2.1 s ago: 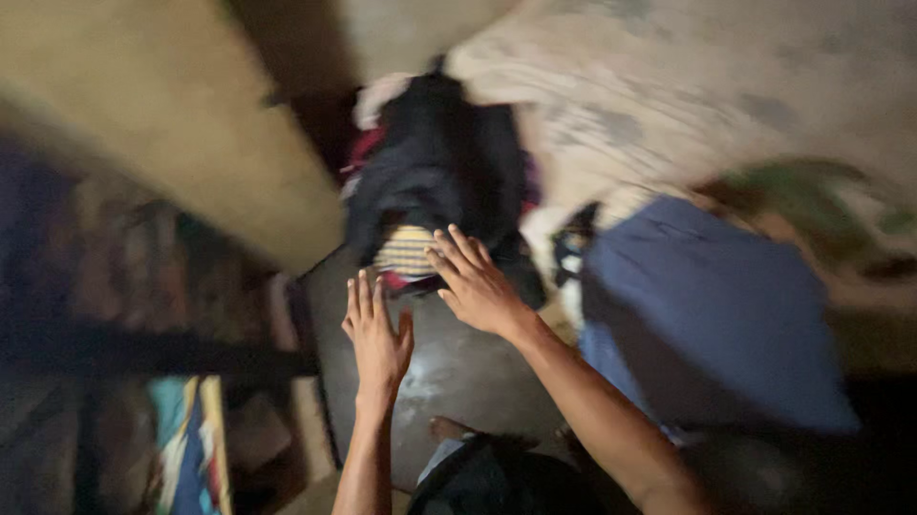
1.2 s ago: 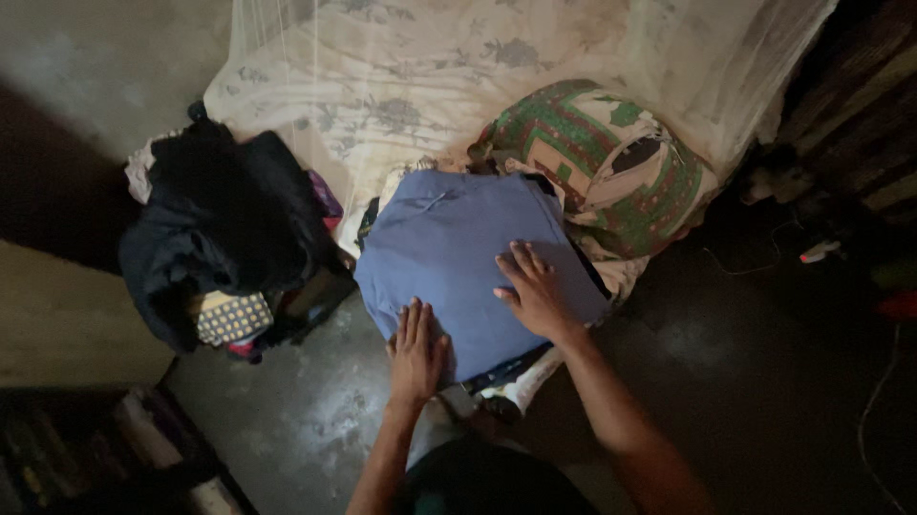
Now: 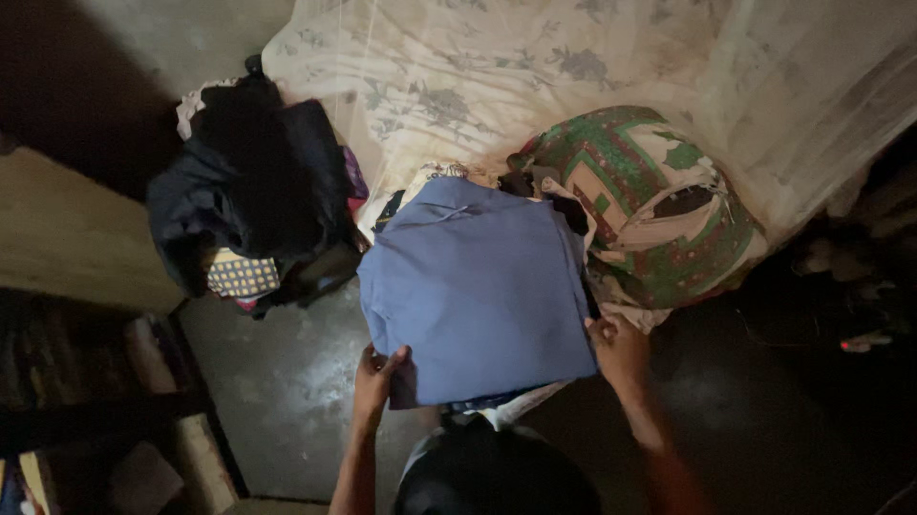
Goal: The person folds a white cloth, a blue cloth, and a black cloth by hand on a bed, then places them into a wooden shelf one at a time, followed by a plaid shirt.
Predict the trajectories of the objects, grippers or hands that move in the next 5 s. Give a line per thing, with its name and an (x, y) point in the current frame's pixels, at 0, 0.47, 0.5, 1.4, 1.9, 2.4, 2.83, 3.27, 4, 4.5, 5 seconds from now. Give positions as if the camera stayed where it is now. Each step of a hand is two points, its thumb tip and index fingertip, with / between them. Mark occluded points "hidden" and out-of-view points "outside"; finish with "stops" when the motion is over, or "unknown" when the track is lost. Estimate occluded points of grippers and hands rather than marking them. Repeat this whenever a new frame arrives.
blue cloth: (479, 298) (479, 295) (479, 295) (496, 314) (508, 327) (518, 339) (514, 338) (498, 332) (517, 360) stops
left hand: (402, 351)/(379, 345) (403, 354)/(400, 355) (402, 354)/(399, 354) (393, 348)/(410, 346) (409, 318)/(427, 316) (429, 325)/(431, 318) (425, 338)/(425, 332) (389, 329)/(400, 325) (419, 271)/(421, 269) (407, 265)/(408, 254) (361, 310)/(393, 308)
right hand: (587, 319)/(600, 321) (578, 352)/(587, 347) (580, 353)/(588, 348) (613, 349)/(594, 341) (609, 313)/(594, 312) (592, 320)/(591, 312) (599, 335)/(603, 312) (594, 296)/(590, 284) (583, 264)/(595, 241) (598, 264)/(593, 243) (617, 299)/(613, 303)

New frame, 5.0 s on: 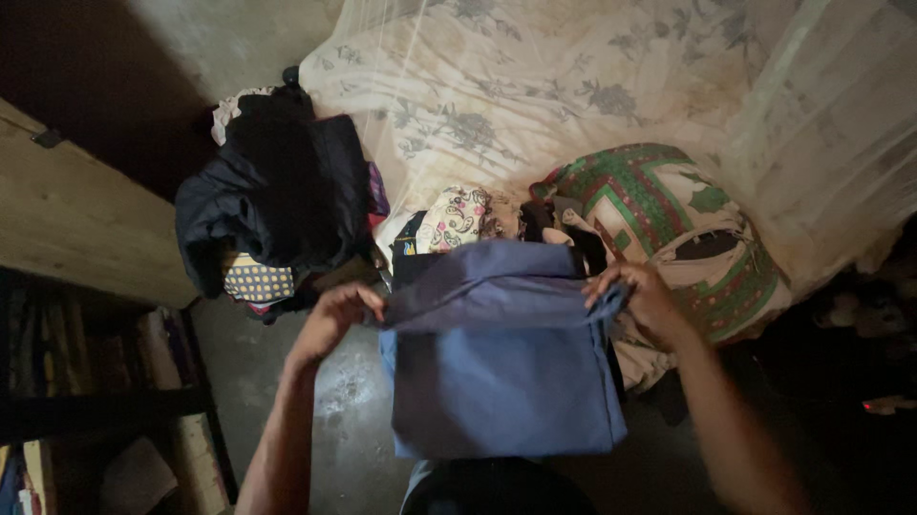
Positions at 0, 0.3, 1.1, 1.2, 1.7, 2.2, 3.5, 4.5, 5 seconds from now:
blue cloth: (504, 351) (498, 356) (506, 348) (506, 349) (495, 349) (482, 331) (486, 328) (496, 372) (454, 460)
left hand: (345, 310)/(378, 307) (379, 354)/(390, 335) (447, 291)/(436, 269) (446, 299)/(439, 271) (424, 331)/(428, 324) (397, 268)/(385, 256) (415, 294)/(422, 259) (378, 368)/(380, 371) outside/(309, 479)
right hand: (603, 289)/(600, 293) (597, 317)/(582, 312) (553, 236)/(540, 210) (562, 243)/(553, 217) (590, 299)/(583, 296) (533, 253)/(530, 228) (533, 275)/(531, 252) (594, 342)/(591, 329) (599, 379)/(531, 358)

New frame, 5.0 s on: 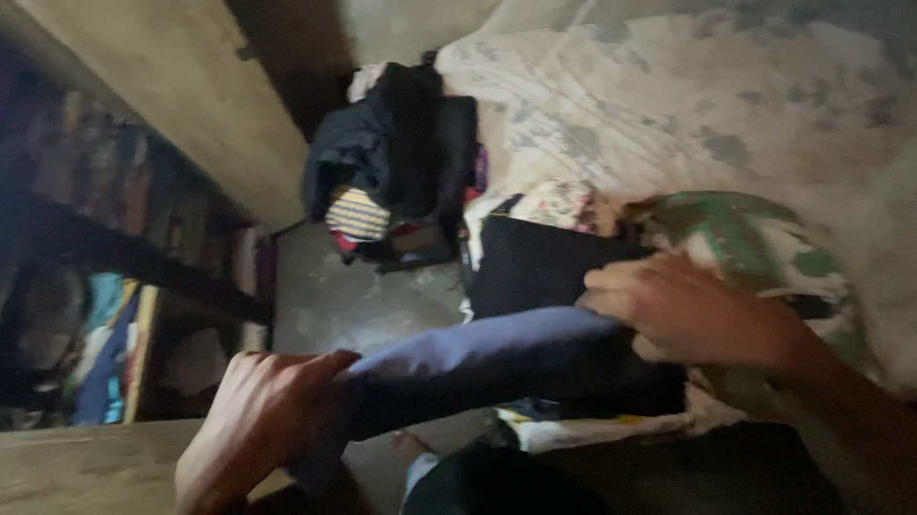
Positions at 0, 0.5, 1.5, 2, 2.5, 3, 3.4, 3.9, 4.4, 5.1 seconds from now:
blue cloth: (487, 369) (358, 300) outside outside outside outside outside outside outside outside
left hand: (340, 386)/(359, 351) (137, 396)/(147, 363) outside unknown
right hand: (631, 339)/(575, 303) (444, 274)/(406, 264) outside unknown

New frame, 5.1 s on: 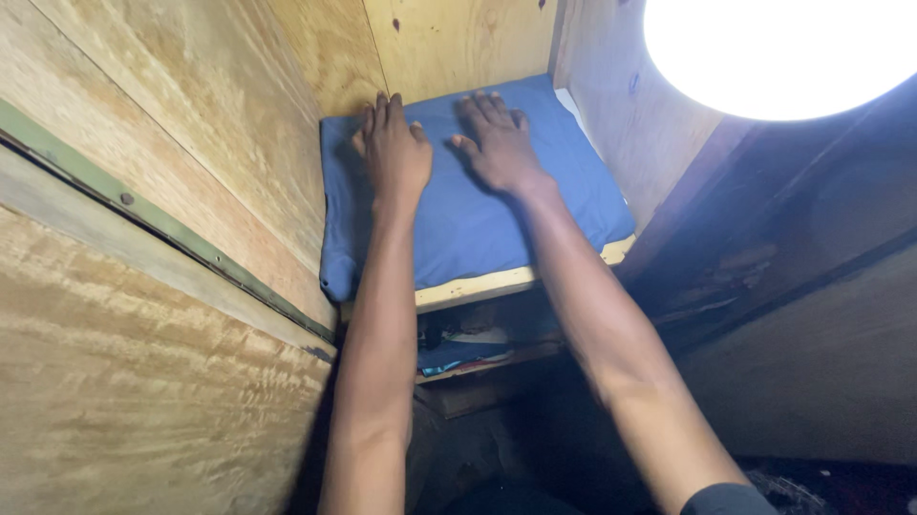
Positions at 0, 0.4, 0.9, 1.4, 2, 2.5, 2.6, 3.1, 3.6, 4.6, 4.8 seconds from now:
left hand: (418, 126)/(393, 96) (392, 131)/(346, 127) (424, 166)/(392, 141) (427, 262)/(365, 243) (450, 343)/(407, 305) (433, 411)/(377, 372) (439, 446)/(381, 406) outside outside outside outside
right hand: (457, 140)/(468, 100) (492, 110)/(517, 90) (463, 196)/(482, 153) (528, 253)/(569, 209) (530, 353)/(565, 290) (556, 406)/(571, 347) (548, 435)/(567, 383) outside outside outside outside

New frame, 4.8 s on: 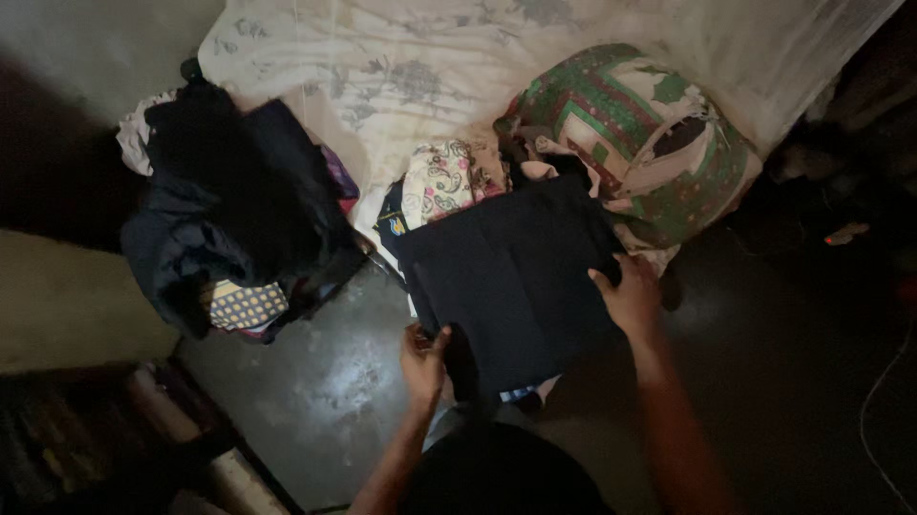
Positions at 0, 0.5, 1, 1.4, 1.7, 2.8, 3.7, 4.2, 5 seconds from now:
black cloth: (513, 283) (525, 273) (553, 291) (555, 322) (567, 340) (608, 362) (617, 374) (620, 378) (600, 362)
left hand: (446, 327)/(424, 325) (463, 343)/(442, 340) (514, 381)/(495, 389) (499, 394)/(471, 398) (504, 415)/(490, 424) (541, 363)/(529, 355) (524, 342)/(514, 334) (552, 370)/(524, 328) (515, 439)/(531, 422)
right hand: (589, 267)/(620, 250) (637, 289)/(649, 300) (669, 340)/(679, 326) (650, 368)/(661, 343) (670, 392)/(673, 353) (654, 340)/(656, 315) (636, 305)/(641, 293) (637, 314)/(640, 296) (702, 403)/(688, 393)

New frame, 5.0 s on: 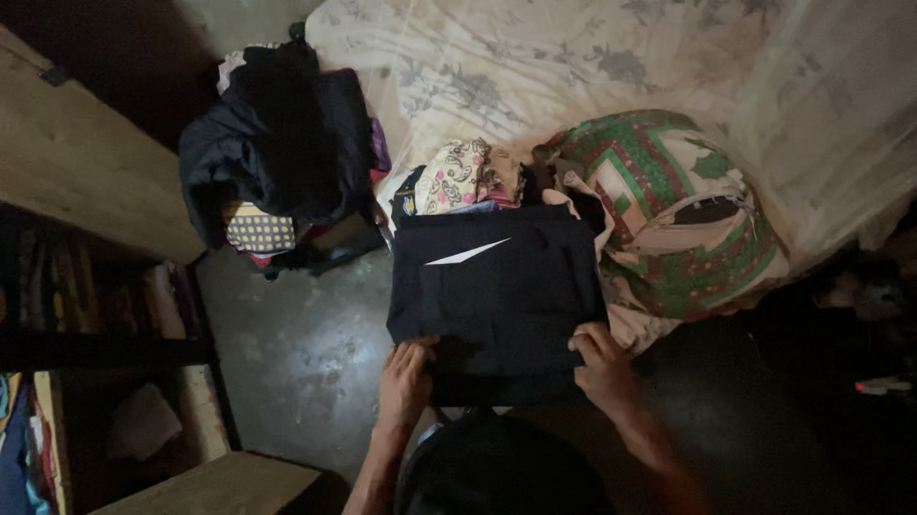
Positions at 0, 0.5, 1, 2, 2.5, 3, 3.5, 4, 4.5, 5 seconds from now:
black cloth: (497, 305) (485, 296) (489, 302) (504, 321) (495, 315) (495, 315) (496, 307) (488, 296) (488, 296) (485, 284)
left hand: (415, 366)/(430, 351) (433, 359)/(441, 315) (460, 366)/(455, 312) (467, 275)/(459, 252) (463, 306)/(449, 269) (443, 338)/(465, 305) (446, 255)/(443, 234) (479, 300)/(479, 276) (397, 349)/(384, 342) (417, 346)/(403, 343)
right hand: (587, 353)/(575, 343) (575, 329)/(557, 310) (575, 337)/(545, 309) (531, 264)/(543, 240) (538, 290)/(546, 260) (554, 335)/(537, 312) (548, 257)/(555, 234) (515, 294)/(511, 273) (573, 337)/(583, 338) (572, 338)/(583, 338)

